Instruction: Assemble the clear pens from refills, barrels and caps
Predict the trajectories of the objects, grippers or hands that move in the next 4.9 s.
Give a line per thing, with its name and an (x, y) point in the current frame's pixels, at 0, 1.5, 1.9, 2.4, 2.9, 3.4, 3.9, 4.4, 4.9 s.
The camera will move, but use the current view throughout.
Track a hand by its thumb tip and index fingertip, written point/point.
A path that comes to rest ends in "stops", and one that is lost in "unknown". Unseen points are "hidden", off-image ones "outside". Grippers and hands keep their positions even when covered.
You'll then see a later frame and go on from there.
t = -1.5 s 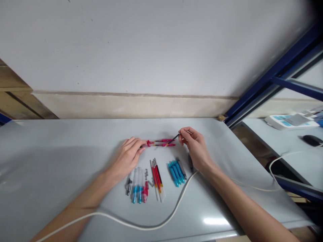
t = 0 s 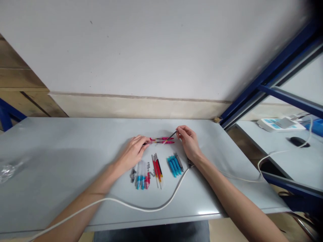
black ink refill: (171, 136) (161, 140) (158, 142) (155, 143) hidden hidden hidden hidden hidden
left hand: (148, 144)/(151, 144) (151, 146)/(153, 145) (151, 144)/(154, 143) (151, 145)/(151, 149) (146, 144)/(151, 144) (147, 145)/(151, 146) (150, 147)/(154, 149) stops
right hand: (178, 128)/(177, 132) (171, 133)/(170, 135) (165, 140)/(164, 146) (160, 144)/(158, 144) (151, 166)/(150, 163) (149, 165)/(148, 163) (161, 146)/(162, 144) (161, 145)/(160, 146) (158, 147)/(159, 147)

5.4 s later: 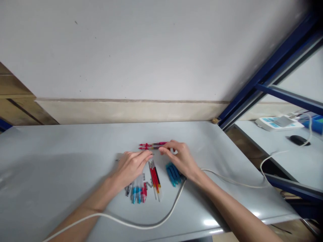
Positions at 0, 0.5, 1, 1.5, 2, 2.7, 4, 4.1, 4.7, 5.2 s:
clear pen barrel with black tip: hidden hidden hidden (142, 158) (142, 157) (148, 155) (149, 151) (149, 152) (149, 155) (151, 153)
grey pen cap: hidden (182, 169) (170, 159) (159, 149) (157, 149) (159, 151) (158, 150) (158, 150) (158, 154) (160, 152)
left hand: (150, 156)/(151, 158) (148, 155)/(152, 157) (146, 157)/(148, 161) (147, 156)/(149, 157) (146, 154)/(148, 157) (147, 156)/(154, 148) (149, 154)/(151, 151) (147, 154)/(151, 151) (145, 154)/(145, 153) (146, 153)/(147, 153)
right hand: (160, 147)/(161, 154) (186, 182)/(179, 158) (175, 128)/(178, 142) (165, 144)/(163, 145) (163, 147)/(162, 147) (161, 153)/(158, 151) (160, 150)/(160, 150) (160, 150)/(160, 153) (159, 149)/(163, 161) (162, 148)/(164, 156)

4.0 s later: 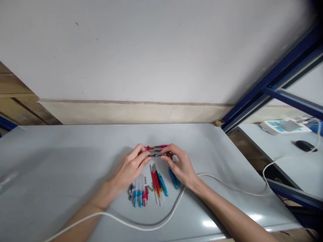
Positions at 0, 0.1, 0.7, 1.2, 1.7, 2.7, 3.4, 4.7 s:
grey pen cap: (159, 155) (159, 155) (160, 159) (161, 156) (162, 156) hidden (168, 154) (168, 154)
clear pen barrel with black tip: (131, 192) (131, 192) (131, 192) (131, 192) (131, 192) (131, 187) hidden (147, 159)
left hand: (150, 159)/(152, 155) (149, 158)/(152, 156) (146, 158)/(146, 156) (148, 157)/(149, 157) (151, 157)/(153, 156) (134, 170)/(134, 171) (142, 151)/(148, 147) (150, 155)/(151, 153)
right hand: (162, 156)/(161, 154) (161, 155)/(162, 158) (161, 154)/(164, 166) (164, 153)/(165, 161) (165, 154)/(165, 159) (157, 168)/(160, 169) (156, 173)/(159, 172) (171, 138)/(169, 141)

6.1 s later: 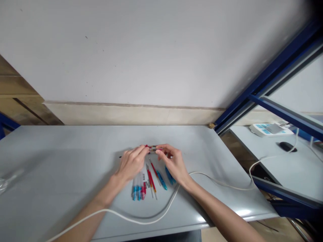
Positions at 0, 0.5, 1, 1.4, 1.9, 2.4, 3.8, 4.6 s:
clear pen barrel with black tip: (147, 151) hidden hidden hidden hidden hidden (147, 159) hidden
grey pen cap: hidden hidden hidden hidden hidden (175, 172) (159, 155) hidden
left hand: (144, 152)/(149, 152) (142, 150)/(146, 148) (145, 154)/(150, 151) (147, 156)/(153, 154) (152, 160)/(153, 159) (151, 160)/(153, 159) (148, 158)/(151, 158) (151, 161)/(161, 146)
right hand: (157, 151)/(155, 151) (147, 190)/(150, 181) (159, 152)/(160, 151) (156, 154)/(156, 154) (163, 152)/(163, 162) (175, 181)/(169, 163) (166, 145)/(160, 151) (161, 159)/(154, 160)

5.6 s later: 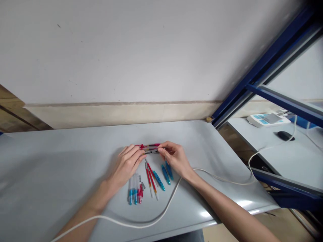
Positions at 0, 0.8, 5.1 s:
clear pen barrel with black tip: (147, 153) (150, 151) (143, 162)
grey pen cap: (156, 151) (158, 150) (163, 158)

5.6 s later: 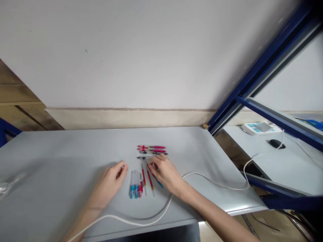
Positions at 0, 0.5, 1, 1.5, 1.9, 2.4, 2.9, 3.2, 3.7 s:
red ink refill: (150, 169) (154, 162) (157, 156) (155, 149) (156, 148) (150, 151) (147, 153) (150, 153) hidden
clear pen barrel with blue tip: (132, 185) (128, 186) (141, 150) (142, 154) (142, 154) (140, 154) (141, 153) hidden hidden
right hand: (151, 165)/(150, 167) (150, 166)/(149, 167) (153, 151)/(157, 157) (159, 141)/(159, 144) (159, 141)/(159, 144) (156, 145)/(156, 147) (154, 149)/(154, 153) (151, 152)/(152, 152) (142, 177)/(142, 173)

